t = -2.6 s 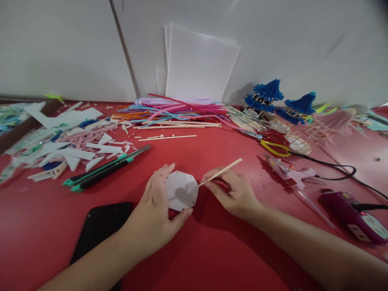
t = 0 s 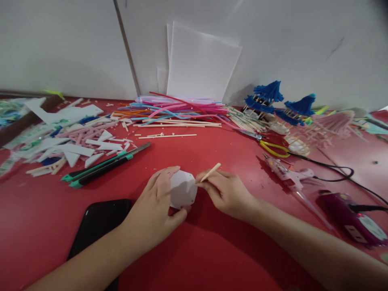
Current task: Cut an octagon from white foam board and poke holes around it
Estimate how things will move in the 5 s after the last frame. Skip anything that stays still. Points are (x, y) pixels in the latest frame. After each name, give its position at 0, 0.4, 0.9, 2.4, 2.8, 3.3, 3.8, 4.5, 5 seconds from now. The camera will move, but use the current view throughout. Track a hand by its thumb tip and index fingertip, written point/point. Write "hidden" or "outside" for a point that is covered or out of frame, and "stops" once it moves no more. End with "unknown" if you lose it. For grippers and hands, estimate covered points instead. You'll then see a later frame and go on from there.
white foam octagon: (182, 189) (182, 189) (182, 189) (182, 190) (184, 195) (184, 195) (184, 195) (185, 195) (176, 170)
thin wooden stick: (209, 174) (206, 175) (207, 174) (215, 173) (224, 152) (192, 166) (187, 154) (181, 140) (185, 142)
left hand: (182, 202)/(180, 170) (182, 202)/(181, 170) (182, 202)/(180, 171) (185, 204)/(180, 171) (172, 180)/(171, 165) (176, 177)/(175, 173) (158, 163)/(167, 177) (198, 219)/(181, 168) (183, 188)/(164, 152)
right hand: (202, 181)/(195, 188) (201, 182)/(195, 187) (201, 181)/(196, 186) (202, 183)/(195, 185) (212, 168)/(208, 167) (207, 183)/(192, 173) (203, 161)/(196, 159) (194, 143)/(189, 143) (192, 156)/(190, 162)

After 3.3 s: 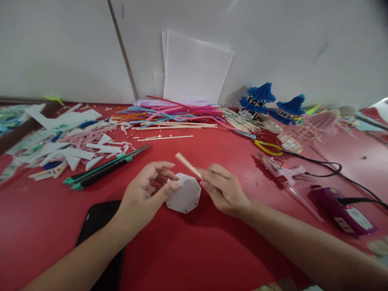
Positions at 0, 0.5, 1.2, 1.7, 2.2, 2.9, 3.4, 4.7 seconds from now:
white foam octagon: (184, 193) (184, 193) (183, 194) (174, 170) (209, 134) stops
thin wooden stick: (189, 166) (185, 155) (178, 141) (183, 144) (183, 144) (191, 179) (192, 175) (188, 163)
left hand: (174, 176)/(173, 173) (157, 164)/(166, 177) (196, 216)/(179, 168) (181, 187)/(162, 153) (176, 186)/(168, 207) (182, 188)/(188, 183) (181, 188)/(190, 188) (166, 172)/(168, 174)
right hand: (204, 181)/(189, 173) (200, 161)/(194, 159) (192, 144)/(186, 144) (188, 156)/(188, 163) (212, 136)/(213, 128) (196, 176)/(192, 172) (204, 168)/(196, 170) (212, 159)/(212, 152)

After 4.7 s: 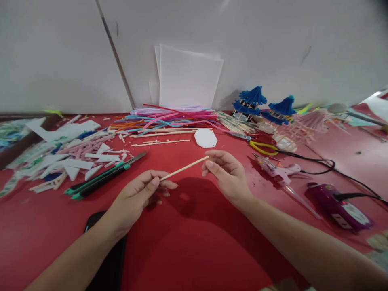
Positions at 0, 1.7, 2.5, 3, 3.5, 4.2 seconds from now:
thin wooden stick: (184, 168) (158, 175) (158, 162) (161, 163) (166, 165) (168, 168)
scissors with red and yellow handles: (256, 142) (253, 142) (272, 130) (211, 188) (211, 190) (212, 192)
left hand: (162, 178)/(166, 180) (162, 179)/(165, 177) (156, 176)/(161, 182) (155, 178)/(161, 181) (158, 180)/(163, 184) (159, 182)/(163, 190)
right hand: (207, 163)/(206, 156) (250, 137)/(250, 129) (266, 136)/(275, 132) (205, 203)/(215, 191) (203, 208)/(214, 196) (205, 209)/(215, 192)

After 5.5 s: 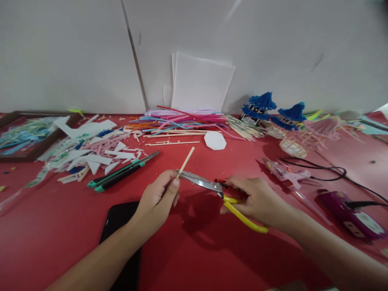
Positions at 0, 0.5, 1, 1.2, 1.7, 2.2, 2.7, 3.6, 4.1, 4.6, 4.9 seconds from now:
white foam octagon: (215, 141) (215, 141) (215, 141) (215, 141) (215, 141) (216, 142) (225, 132) (226, 141) stops
thin wooden stick: (183, 167) (220, 124) (224, 133) (223, 133) (223, 134) (222, 134) (230, 123) (181, 168) (200, 181) (205, 187) (204, 184)
scissors with red and yellow handles: (223, 192) (243, 155) (248, 158) (247, 159) (246, 161) (248, 162) (250, 155) (222, 188) (215, 194) (215, 198) (214, 197)
left hand: (178, 179)/(182, 182) (155, 165)/(178, 174) (176, 173)/(178, 175) (176, 174)/(179, 175) (177, 174)/(179, 176) (177, 175)/(179, 177) (178, 177)/(180, 178) (178, 172)/(176, 177) (189, 191)/(189, 191) (192, 199)/(193, 197) (195, 197)/(193, 196)
right hand: (218, 209)/(229, 196) (248, 147)/(244, 173) (251, 149)/(250, 171) (250, 149)/(248, 172) (249, 152)/(248, 175) (254, 151)/(250, 178) (252, 150)/(247, 173) (217, 201)/(226, 193) (212, 207)/(215, 187) (219, 211)/(218, 200) (218, 209)/(219, 199)

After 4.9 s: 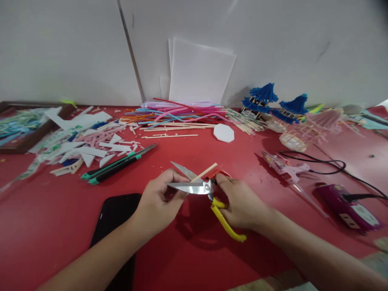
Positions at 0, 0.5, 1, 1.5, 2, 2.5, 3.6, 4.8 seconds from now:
thin wooden stick: (200, 176) (203, 183) (204, 184) (204, 182) (206, 183) (204, 181) (178, 158) (197, 192)
scissors with red and yellow handles: (210, 190) (212, 192) (213, 194) (212, 193) (212, 195) (212, 192) (221, 165) (224, 162)
left hand: (191, 189)/(188, 188) (191, 196)/(193, 194) (184, 197)/(193, 195) (187, 197)/(194, 199) (182, 196)/(192, 199) (181, 194)/(192, 195) (174, 169)/(174, 174) (192, 195)/(189, 202)
right hand: (214, 202)/(216, 192) (215, 202)/(215, 191) (219, 207)/(218, 195) (219, 204)/(216, 192) (219, 206)/(218, 194) (212, 201)/(215, 190) (222, 174)/(229, 169) (204, 193)/(206, 201)

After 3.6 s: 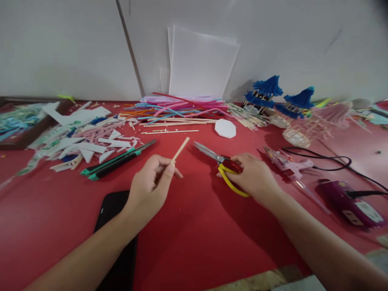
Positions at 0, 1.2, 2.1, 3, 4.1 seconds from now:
thin wooden stick: (178, 154) (197, 188) (169, 175) (171, 172) (190, 175)
short wooden stick piece: hidden hidden (201, 177) (202, 180) (192, 178)
left hand: (174, 165)/(173, 170) (192, 191)/(189, 198) (180, 162)/(173, 166) (177, 165)/(171, 162) (191, 179)/(193, 178)
right hand: (223, 170)/(229, 165) (204, 189)/(206, 197) (206, 179)/(205, 172) unknown

